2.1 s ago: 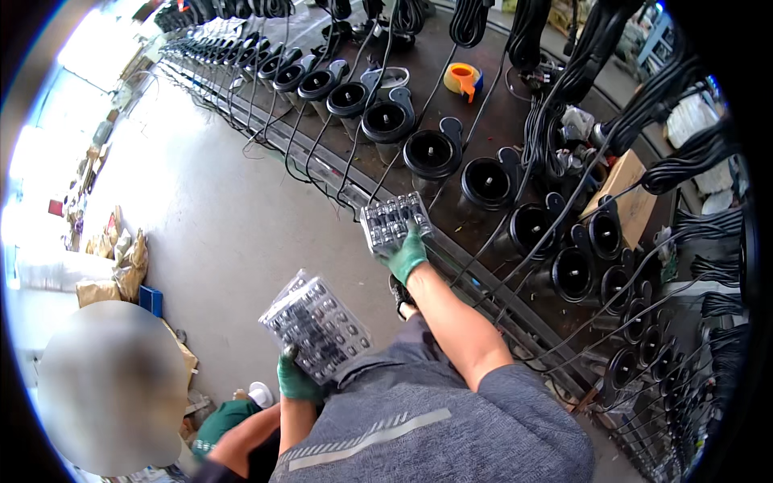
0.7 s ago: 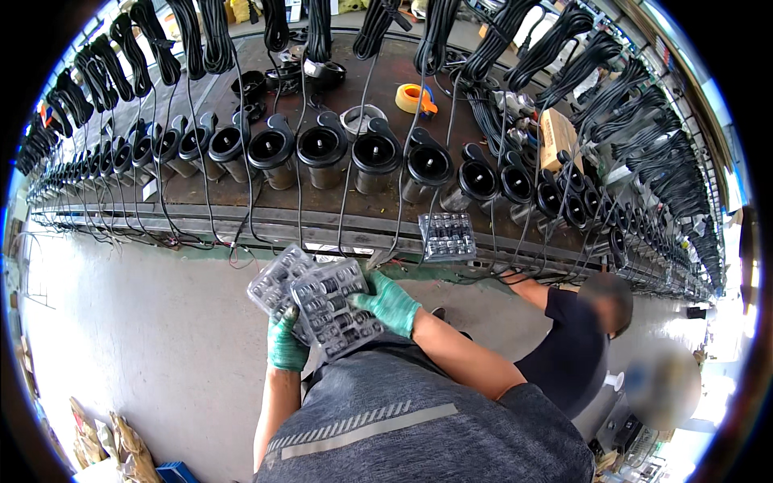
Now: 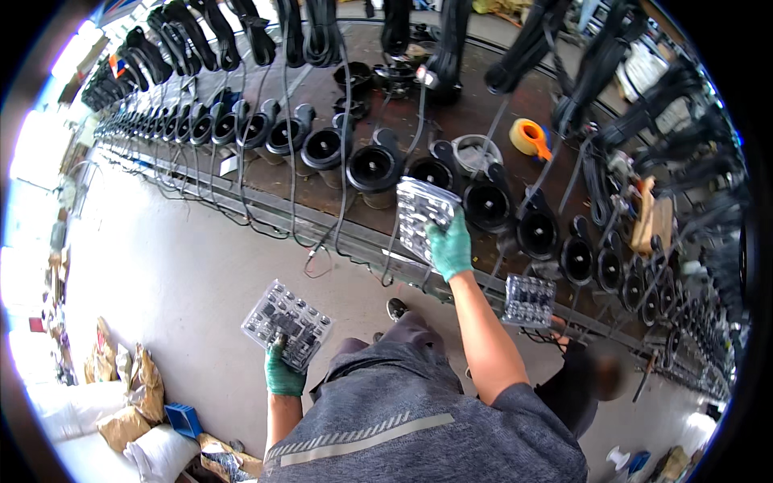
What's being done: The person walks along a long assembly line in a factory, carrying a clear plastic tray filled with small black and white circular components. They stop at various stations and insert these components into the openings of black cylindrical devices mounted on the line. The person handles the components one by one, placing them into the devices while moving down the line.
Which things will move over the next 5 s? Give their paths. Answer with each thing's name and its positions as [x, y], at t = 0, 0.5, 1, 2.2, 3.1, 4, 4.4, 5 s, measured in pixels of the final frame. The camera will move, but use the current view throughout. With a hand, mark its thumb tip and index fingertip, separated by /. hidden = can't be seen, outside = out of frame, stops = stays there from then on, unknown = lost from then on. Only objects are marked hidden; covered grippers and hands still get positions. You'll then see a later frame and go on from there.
clear blister tray of seal parts: [425, 220] [430, 225] [299, 161] [181, 186] [204, 173] [181, 169] stops
clear blister tray of seal parts: [287, 324] [252, 314] [191, 299] [136, 238] [124, 206] [153, 143] [129, 139] [131, 137]
left hand: [280, 337]/[287, 321] [249, 325]/[258, 314] [193, 310]/[201, 301] [136, 249]/[144, 246] [121, 212]/[133, 210] [131, 266]/[134, 268] [135, 267]/[138, 268] [129, 257]/[132, 258]
right hand: [429, 225]/[440, 203] [441, 230]/[457, 212] [306, 156]/[317, 140] [198, 186]/[203, 179] [215, 185]/[217, 195] [161, 149]/[167, 139] [135, 146]/[142, 139] [136, 140]/[141, 132]

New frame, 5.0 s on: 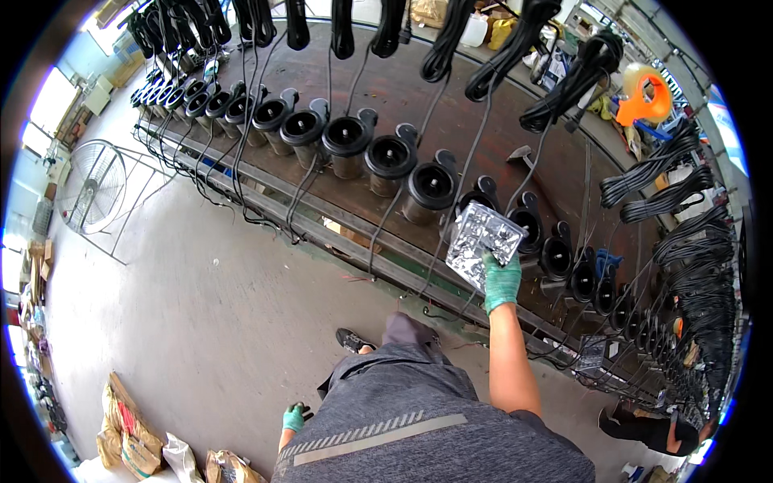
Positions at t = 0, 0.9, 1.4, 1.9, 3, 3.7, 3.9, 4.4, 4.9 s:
clear blister tray of seal parts: [484, 245] [276, 204] [283, 181] [282, 175] [282, 175] hidden hidden hidden hidden
left hand: [299, 402]/[299, 400] [237, 385]/[238, 384] [187, 317]/[192, 317] [190, 275]/[194, 276] [266, 311]/[266, 309] [479, 431]/[477, 427] [502, 432]/[501, 427] [524, 432]/[519, 429] [603, 452]/[602, 450]
right hand: [482, 252]/[495, 237] [291, 209]/[288, 205] [295, 199]/[287, 198] [296, 233]/[291, 238] [283, 451]/[282, 449] outside outside outside outside

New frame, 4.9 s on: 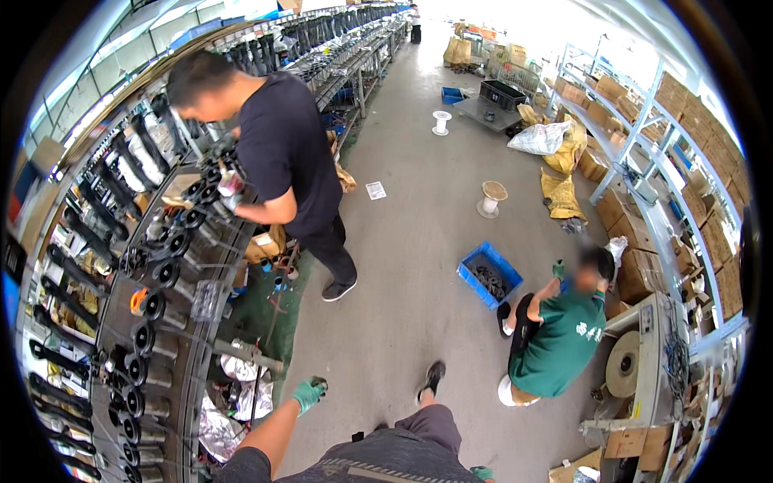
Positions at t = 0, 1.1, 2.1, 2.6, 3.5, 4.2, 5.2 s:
left hand: [324, 383]/[324, 382] [365, 156]/[364, 159] [376, 87]/[375, 88] [382, 89]/[380, 93] [392, 67]/[392, 70] [399, 60]/[398, 63] [398, 66]/[399, 68]
right hand: [465, 474]/[465, 472] [482, 223]/[484, 227] [452, 125]/[453, 129] [441, 85]/[441, 87] [442, 68]/[442, 70] [411, 58]/[411, 60] [424, 55]/[423, 57]

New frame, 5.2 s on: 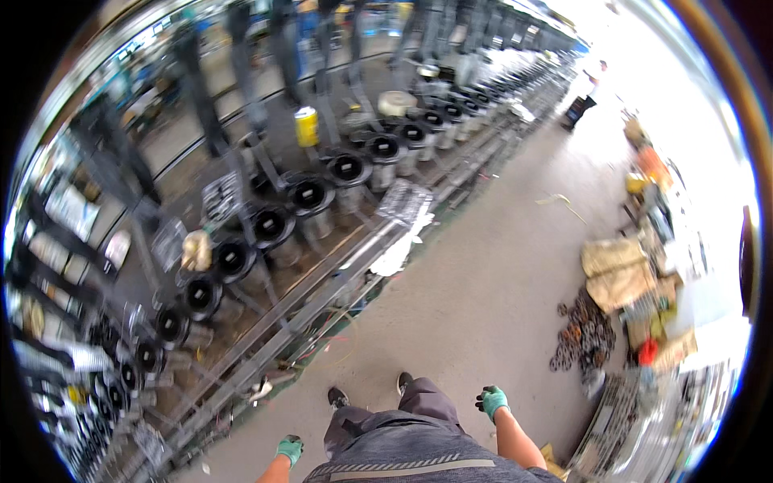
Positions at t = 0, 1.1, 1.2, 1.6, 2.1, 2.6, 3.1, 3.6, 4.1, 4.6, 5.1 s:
clear tray of black and white rings: hidden hidden hidden hidden [575, 80] [575, 80] [575, 80] [564, 85] [578, 87] [618, 111] [636, 114]
left hand: [301, 440]/[303, 438] [456, 249]/[449, 249] [481, 224]/[473, 224] [534, 166]/[531, 166] [542, 149]/[538, 150] [575, 110]/[574, 109] [577, 90]/[574, 88] [561, 88]/[557, 87] [572, 89]/[571, 88] [614, 114]/[612, 113] [633, 115]/[632, 119]
right hand: [483, 392]/[481, 387] [561, 303]/[557, 301] [567, 312]/[563, 312] [574, 284]/[568, 285] [614, 209]/[612, 209] [601, 192]/[599, 193] [628, 165]/[628, 167] [625, 164]/[623, 167] [629, 162]/[628, 164] [627, 132]/[626, 132] [637, 121]/[637, 120]

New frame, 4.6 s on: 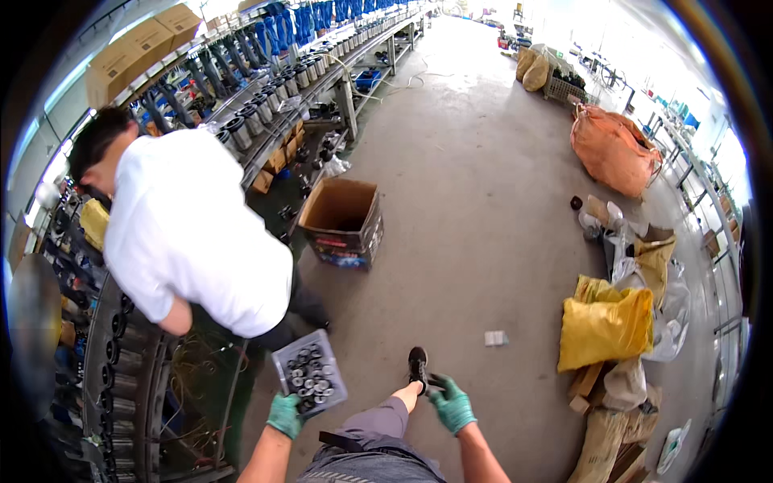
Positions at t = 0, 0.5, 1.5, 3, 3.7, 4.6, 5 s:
clear tray of black and white rings: [309, 373] [495, 165] [471, 51] [443, 23] [433, 19] [424, 15] [424, 14]
small white seal ring: hidden hidden [480, 63] hidden hidden [447, 21] [447, 23]
left hand: [305, 394]/[303, 374] [481, 182]/[488, 186] [470, 54]/[470, 59] [442, 25]/[442, 27] [432, 20]/[432, 21] [423, 15]/[423, 16] [423, 14]/[422, 15]
right hand: [434, 393]/[436, 377] [513, 205]/[514, 184] [480, 65]/[482, 62] [448, 27]/[447, 27] stops

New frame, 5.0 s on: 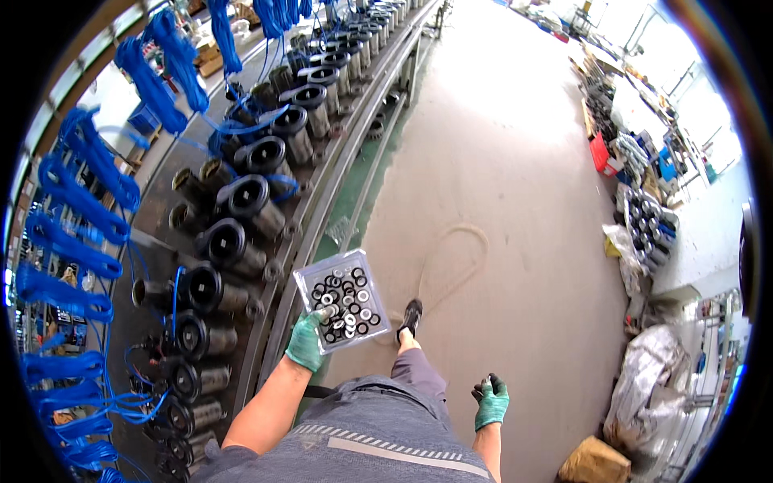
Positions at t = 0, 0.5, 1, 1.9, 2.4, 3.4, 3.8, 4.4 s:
clear tray of black and white rings: [342, 301] [362, 174] [402, 87] [390, 56] stops
small white seal ring: [488, 378] [470, 152] hidden hidden [368, 86] hidden hidden [373, 84]
dark metal flanged seal seat: hidden [364, 75] [364, 75] [376, 69] [368, 96] [368, 98] [369, 102] [374, 93]
left hand: [332, 311]/[335, 293] [356, 177]/[360, 174] [399, 88]/[400, 88] [381, 69]/[372, 68] [374, 103]/[360, 105] [366, 94]/[356, 98] [366, 94]/[355, 99] [373, 93]/[361, 92]
right hand: [486, 377]/[489, 372] [470, 153]/[470, 152] [465, 98]/[466, 99] [406, 64]/[404, 67] [372, 87]/[366, 84] [368, 89]/[366, 92] [365, 94]/[363, 96] [373, 73]/[370, 75]

